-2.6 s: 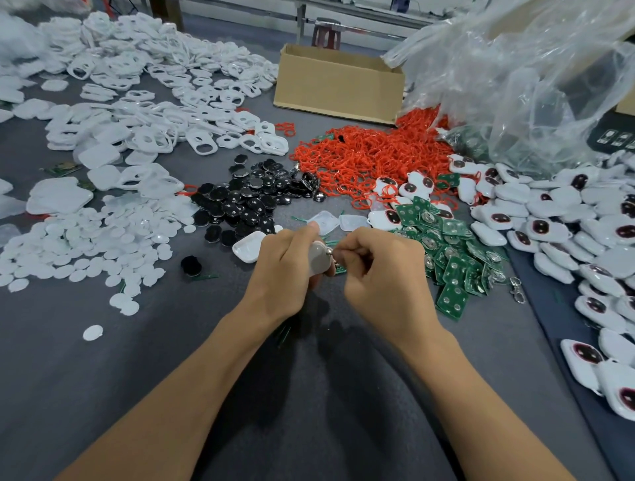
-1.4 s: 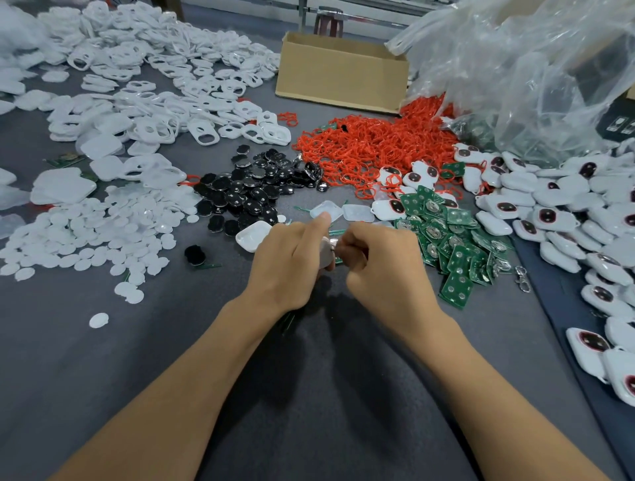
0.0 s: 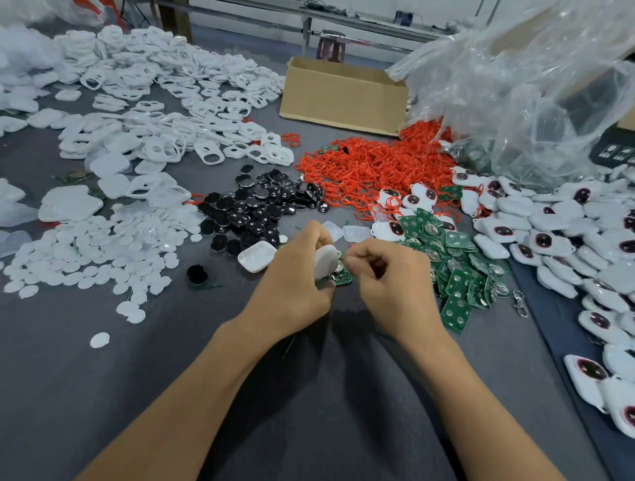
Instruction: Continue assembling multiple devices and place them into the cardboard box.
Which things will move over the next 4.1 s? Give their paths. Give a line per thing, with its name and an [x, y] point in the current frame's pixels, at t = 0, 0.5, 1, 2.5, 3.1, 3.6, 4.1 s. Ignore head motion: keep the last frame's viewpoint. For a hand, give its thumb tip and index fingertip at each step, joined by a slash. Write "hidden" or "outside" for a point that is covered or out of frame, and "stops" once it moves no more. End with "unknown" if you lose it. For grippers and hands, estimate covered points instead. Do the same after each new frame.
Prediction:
white plastic device casing: [325, 262] [328, 264] [323, 262] [328, 278] [328, 277] [323, 273] [315, 255]
left hand: [331, 280]/[329, 251] [352, 270]/[328, 259] [344, 271]/[313, 263] [337, 293]/[321, 282] [315, 285]/[312, 280] [323, 289]/[312, 286] [338, 259]/[312, 255]
right hand: [352, 262]/[345, 266] [355, 248]/[348, 253] [344, 255]/[340, 251] [360, 266]/[348, 269] [360, 271]/[338, 271] [353, 264]/[341, 266] [385, 238]/[377, 242]

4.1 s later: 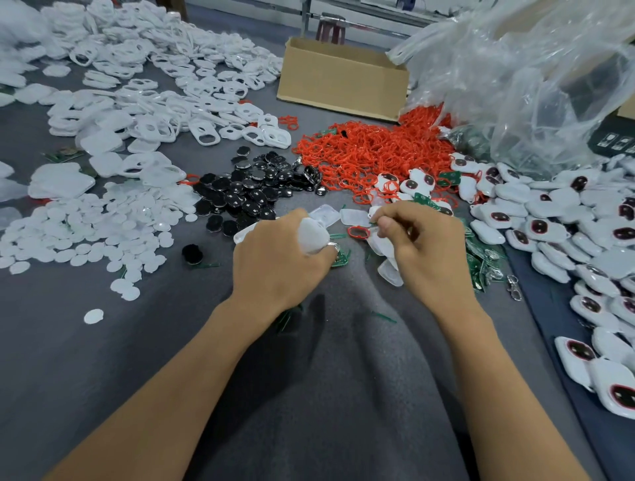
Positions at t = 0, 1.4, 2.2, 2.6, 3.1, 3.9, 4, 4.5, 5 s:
white plastic device casing: [312, 236] [335, 233] [318, 236] [315, 235] [316, 231] [314, 238] [316, 241] stops
green circuit board: hidden hidden [405, 231] [364, 221] [350, 217] [342, 225] stops
left hand: [335, 240]/[309, 236] [344, 235]/[338, 228] [340, 239]/[328, 232] [339, 239]/[324, 234] [331, 242]/[311, 239] [316, 240]/[305, 236] [318, 239]/[306, 240] [320, 251]/[308, 249] [326, 250]/[313, 246]
right hand: [383, 220]/[374, 224] [417, 239]/[391, 229] [413, 247]/[396, 223] [363, 220]/[367, 211] [343, 216]/[340, 212] [338, 228]/[329, 223] [340, 229]/[330, 229] [339, 234]/[331, 236] [340, 233]/[329, 224]

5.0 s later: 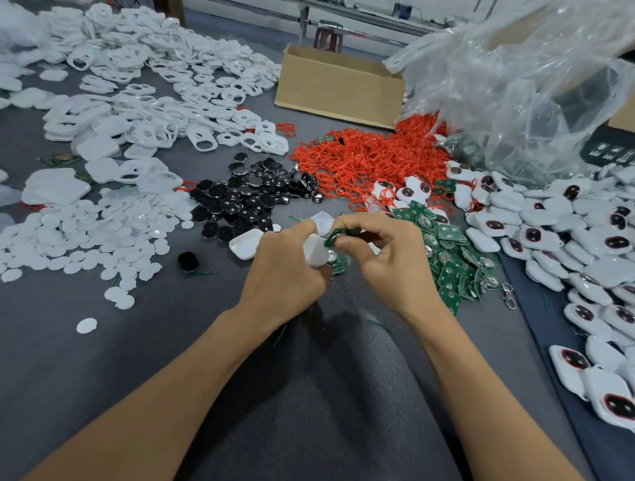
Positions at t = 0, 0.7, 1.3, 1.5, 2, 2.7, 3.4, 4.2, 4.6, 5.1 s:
white plastic device casing: [316, 250] [281, 230] [281, 233] [281, 231] [289, 239] [292, 241] [301, 236] [310, 242] [302, 255] [302, 253]
thin green strip: hidden hidden hidden hidden hidden hidden hidden [327, 224] [314, 237] [311, 240]
left hand: [323, 258]/[310, 254] [297, 225]/[303, 239] [298, 229]/[304, 247] [300, 228]/[304, 241] [291, 224]/[302, 222] [295, 227]/[308, 224] [314, 235]/[321, 213] [311, 222]/[335, 210] [301, 223]/[331, 225] [294, 232]/[309, 237]
right hand: [337, 241]/[325, 233] [380, 238]/[372, 220] [355, 250]/[335, 236] [363, 249]/[348, 237] [341, 243]/[339, 237] [382, 237]/[374, 220] [360, 225]/[348, 220] [336, 227]/[335, 229] [326, 239]/[322, 238] [322, 245]/[317, 250]

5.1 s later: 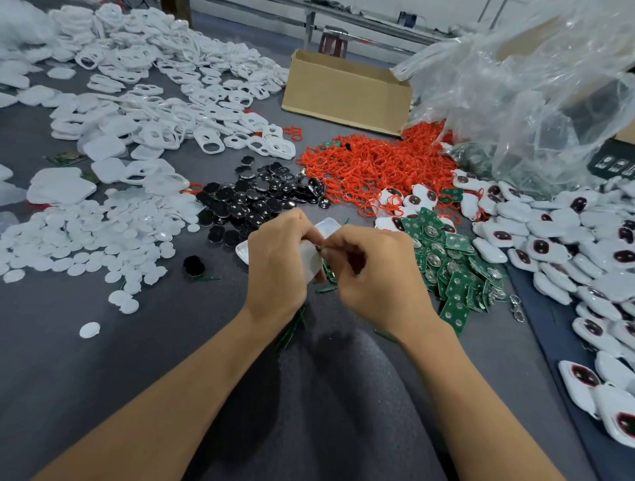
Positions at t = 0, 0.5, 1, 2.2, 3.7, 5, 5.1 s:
white plastic device casing: [310, 261] [310, 268] [311, 272] [314, 273] [306, 274] [330, 266] [331, 268]
thin green strip: [319, 248] [320, 257] [324, 265] hidden [324, 266] hidden hidden
left hand: [303, 239]/[318, 244] [307, 226]/[316, 249] [315, 229]/[312, 250] [324, 233]/[313, 246] [319, 226]/[323, 262] [342, 271]/[334, 256] [338, 271]/[332, 258]
right hand: [331, 252]/[326, 258] [337, 262]/[325, 261] [336, 270]/[326, 262] [348, 274]/[326, 277] [339, 268]/[328, 276] [362, 266]/[355, 272] [366, 271]/[353, 274]

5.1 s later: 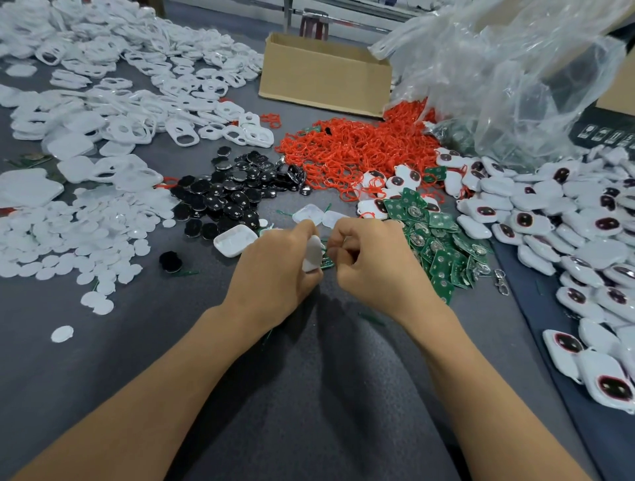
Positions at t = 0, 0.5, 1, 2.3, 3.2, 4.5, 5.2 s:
thin green strip: hidden [325, 254] [328, 256] [323, 250] [319, 249] [320, 237] [321, 243]
left hand: [320, 257]/[312, 244] [315, 264]/[312, 245] [318, 269]/[314, 249] [316, 269]/[313, 253] [305, 261]/[306, 247] [324, 256]/[306, 247] [300, 247]/[295, 239]
right hand: [347, 254]/[333, 258] [346, 258]/[330, 260] [334, 253]/[334, 257] [333, 249]/[327, 253] [333, 251]/[324, 254] [325, 241]/[331, 250] [332, 247]/[319, 243]

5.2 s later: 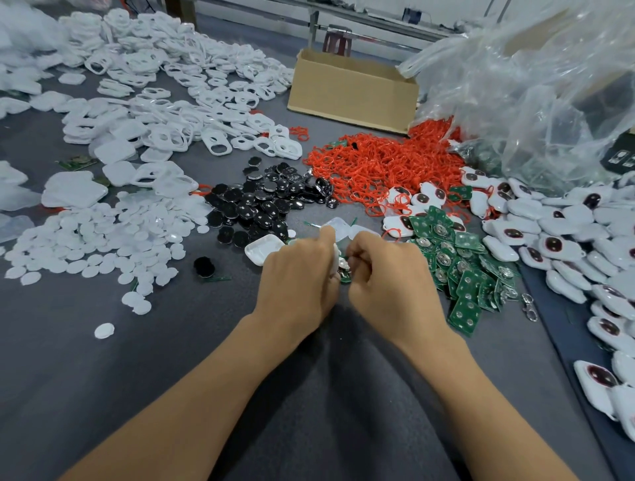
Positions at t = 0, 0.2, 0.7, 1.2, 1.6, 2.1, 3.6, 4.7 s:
left hand: [328, 260]/[325, 252] [331, 259]/[328, 252] [339, 263]/[336, 252] [342, 276]/[335, 260] [342, 256]/[332, 255] [346, 264]/[333, 258] [342, 270]/[338, 261] [336, 273]/[339, 259]
right hand: [361, 262]/[348, 258] [359, 262]/[349, 265] [365, 268]/[352, 275] [367, 268]/[353, 272] [368, 268]/[357, 271] [369, 266]/[355, 272] [361, 266]/[356, 275] [362, 270]/[354, 278]

